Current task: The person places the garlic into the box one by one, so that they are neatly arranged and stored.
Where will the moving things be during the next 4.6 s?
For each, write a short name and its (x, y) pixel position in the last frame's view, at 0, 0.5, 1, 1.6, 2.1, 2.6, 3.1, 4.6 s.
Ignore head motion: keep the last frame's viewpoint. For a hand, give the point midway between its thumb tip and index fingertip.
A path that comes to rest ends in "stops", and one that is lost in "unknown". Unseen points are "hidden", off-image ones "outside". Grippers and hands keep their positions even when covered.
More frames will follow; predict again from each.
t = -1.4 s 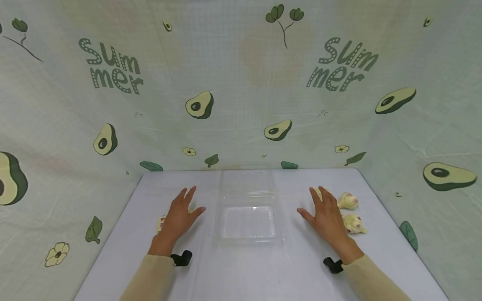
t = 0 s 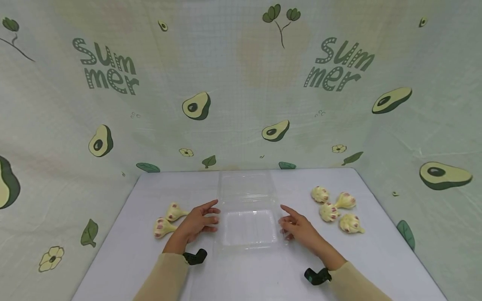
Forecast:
garlic bulb: (350, 223) (350, 223) (350, 223) (350, 223) (350, 223) (350, 223) (350, 223) (344, 212)
right hand: (283, 217) (284, 217) (284, 216) (283, 216) (298, 207) (334, 202) (357, 214) (347, 213)

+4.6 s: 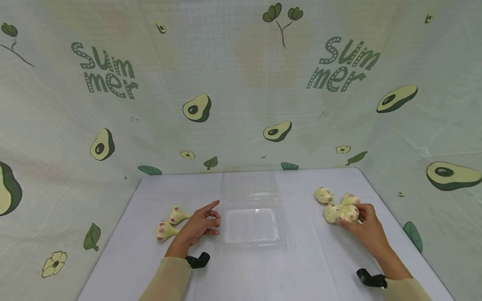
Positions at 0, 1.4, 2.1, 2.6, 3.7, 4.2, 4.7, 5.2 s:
garlic bulb: (349, 214) (314, 198) (281, 196) (258, 201) (238, 209) (234, 215) stops
right hand: (352, 215) (317, 199) (284, 196) (259, 202) (238, 208) (233, 214) stops

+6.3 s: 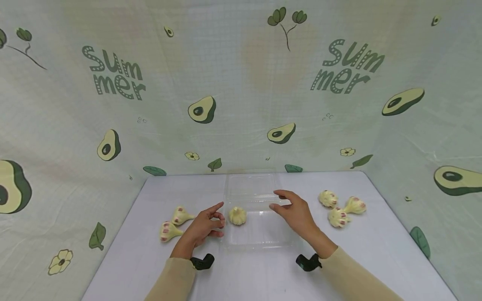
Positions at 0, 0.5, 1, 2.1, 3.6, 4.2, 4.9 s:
garlic bulb: (338, 217) (338, 217) (338, 217) (338, 217) (321, 212) (315, 208) (302, 205)
right hand: (274, 202) (318, 203) (346, 213) (342, 220) (320, 213) (316, 209) (307, 203)

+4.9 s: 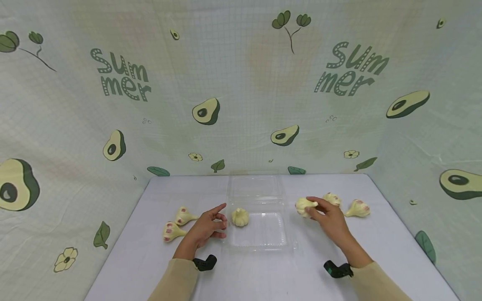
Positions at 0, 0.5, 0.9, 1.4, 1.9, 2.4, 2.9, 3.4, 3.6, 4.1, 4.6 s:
garlic bulb: (305, 207) (292, 204) (273, 206) (263, 212) (259, 216) stops
right hand: (310, 205) (297, 202) (277, 205) (265, 211) (260, 214) (259, 216) (258, 217) (258, 215) (258, 215) (263, 205) (295, 192)

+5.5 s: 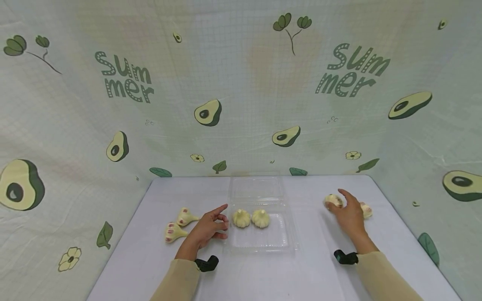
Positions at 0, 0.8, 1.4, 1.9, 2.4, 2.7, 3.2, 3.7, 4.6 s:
garlic bulb: (333, 201) (327, 206) (325, 205) (321, 205) (321, 201) (317, 201) stops
right hand: (338, 199) (333, 206) (328, 207) (325, 206) (321, 201) stops

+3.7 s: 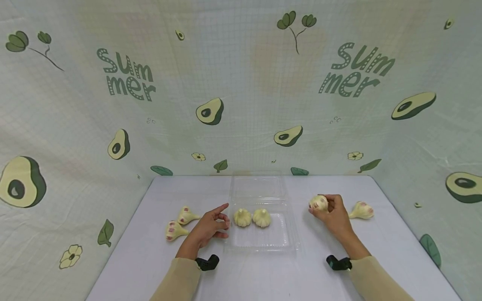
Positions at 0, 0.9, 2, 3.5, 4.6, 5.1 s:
garlic bulb: (319, 204) (316, 202) (291, 204) (278, 217) stops
right hand: (321, 205) (320, 201) (296, 203) (280, 216) (280, 216) (283, 212)

